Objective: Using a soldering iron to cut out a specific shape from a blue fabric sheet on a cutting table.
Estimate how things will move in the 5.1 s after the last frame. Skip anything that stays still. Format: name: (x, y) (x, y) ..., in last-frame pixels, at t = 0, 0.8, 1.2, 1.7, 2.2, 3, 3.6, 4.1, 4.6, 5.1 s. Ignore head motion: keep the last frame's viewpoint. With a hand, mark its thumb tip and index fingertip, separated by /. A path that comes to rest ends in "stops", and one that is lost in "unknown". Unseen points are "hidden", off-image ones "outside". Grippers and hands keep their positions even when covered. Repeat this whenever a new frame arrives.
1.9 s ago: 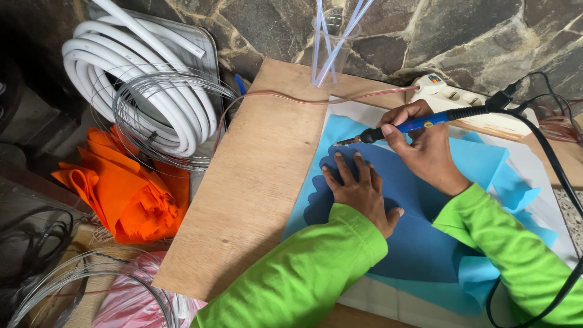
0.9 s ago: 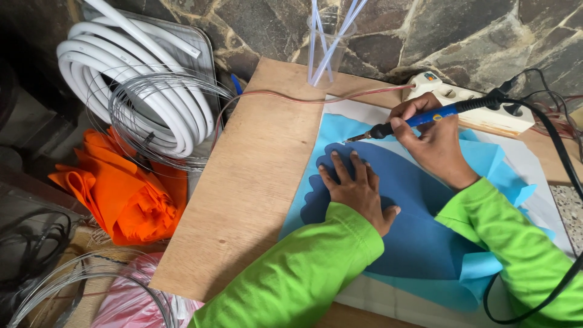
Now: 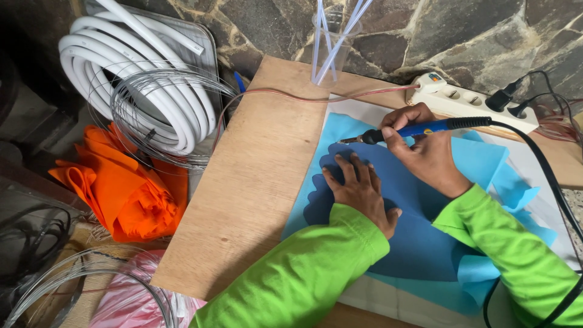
blue and black soldering iron: (414, 130) (406, 135) (406, 136) (407, 137) (407, 136) (410, 130) (404, 138) (407, 139) (405, 140) (403, 141)
left hand: (394, 211)/(369, 168) (396, 210)/(369, 169) (396, 211)/(369, 171) (397, 211)/(371, 175) (397, 213)/(369, 178) (397, 213)/(369, 182) (398, 213)/(369, 182) (397, 213)/(369, 181) (397, 212)/(369, 181) (398, 213)/(369, 176)
right hand: (386, 125)/(399, 124) (377, 133)/(390, 130) (376, 136)/(389, 132) (376, 137)/(390, 135) (377, 136)/(390, 135) (382, 129)/(394, 129) (375, 137)/(387, 135) (376, 138)/(389, 137) (374, 139)/(387, 137) (371, 141)/(384, 139)

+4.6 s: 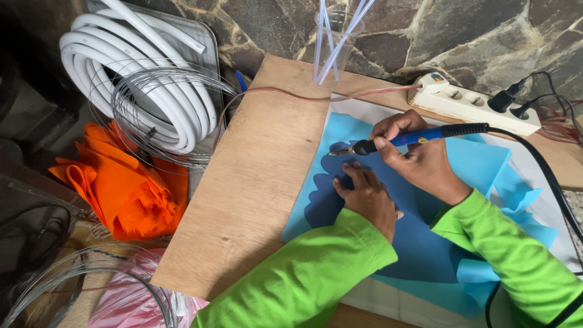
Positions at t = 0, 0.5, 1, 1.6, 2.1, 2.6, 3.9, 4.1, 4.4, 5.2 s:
blue and black soldering iron: (407, 139) (405, 141) (396, 102) (387, 102) (389, 99) (397, 96) (386, 113) (381, 130) (380, 146) (388, 149)
left hand: (398, 213)/(370, 181) (399, 213)/(371, 176) (402, 220)/(376, 179) (401, 222)/(377, 185) (403, 221)/(377, 184) (402, 222)/(376, 184) (400, 222)/(376, 182) (398, 221)/(375, 181) (400, 228)/(376, 184) (397, 224)/(375, 183)
right hand: (377, 138)/(389, 137) (373, 141)/(386, 138) (375, 107)/(392, 83) (365, 108)/(378, 83) (367, 104)/(381, 78) (376, 101)/(391, 75) (360, 122)/(378, 98) (352, 136)/(372, 114) (353, 147)/(373, 131) (362, 153)/(379, 137)

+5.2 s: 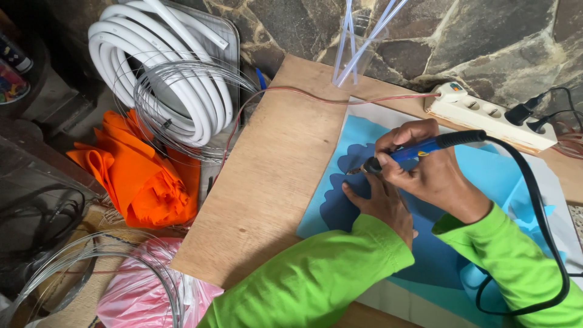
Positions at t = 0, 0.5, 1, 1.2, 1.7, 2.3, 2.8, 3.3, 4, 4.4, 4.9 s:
blue and black soldering iron: (410, 152) (406, 151) (400, 147) (399, 144) (402, 143) (402, 153) (408, 151) (407, 150) (408, 142) (412, 141) (416, 140)
left hand: (409, 228)/(389, 186) (403, 209)/(392, 182) (402, 210)/(391, 183) (406, 206)/(392, 182) (405, 207)/(391, 183) (402, 212)/(392, 188) (407, 203)/(391, 180) (404, 206)/(392, 183) (404, 211)/(393, 187) (400, 213)/(393, 191) (399, 215)/(396, 194)
right hand: (382, 155)/(401, 140) (379, 150)/(399, 138) (373, 144)/(394, 134) (373, 140)/(395, 131) (376, 139)/(397, 130) (371, 148)/(392, 139) (376, 152)/(395, 139) (376, 152)/(396, 141) (378, 146)/(402, 129) (383, 145)/(405, 128) (387, 145)/(410, 127)

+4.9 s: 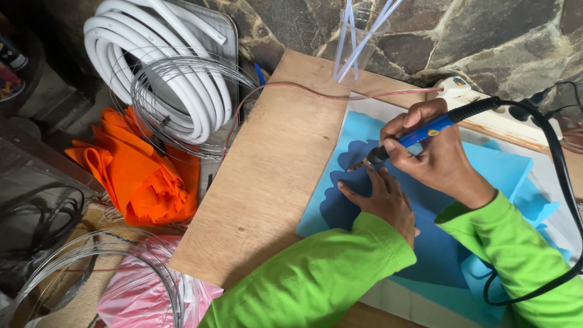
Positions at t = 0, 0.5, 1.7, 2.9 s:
blue and black soldering iron: (418, 136) (412, 139) (414, 140) (437, 134)
left hand: (401, 212)/(397, 191) (400, 211)/(395, 188) (400, 208)/(394, 184) (417, 230)/(391, 179)
right hand: (388, 141)/(412, 122) (380, 145)/(404, 129) (383, 146)/(406, 132) (408, 134)/(439, 121)

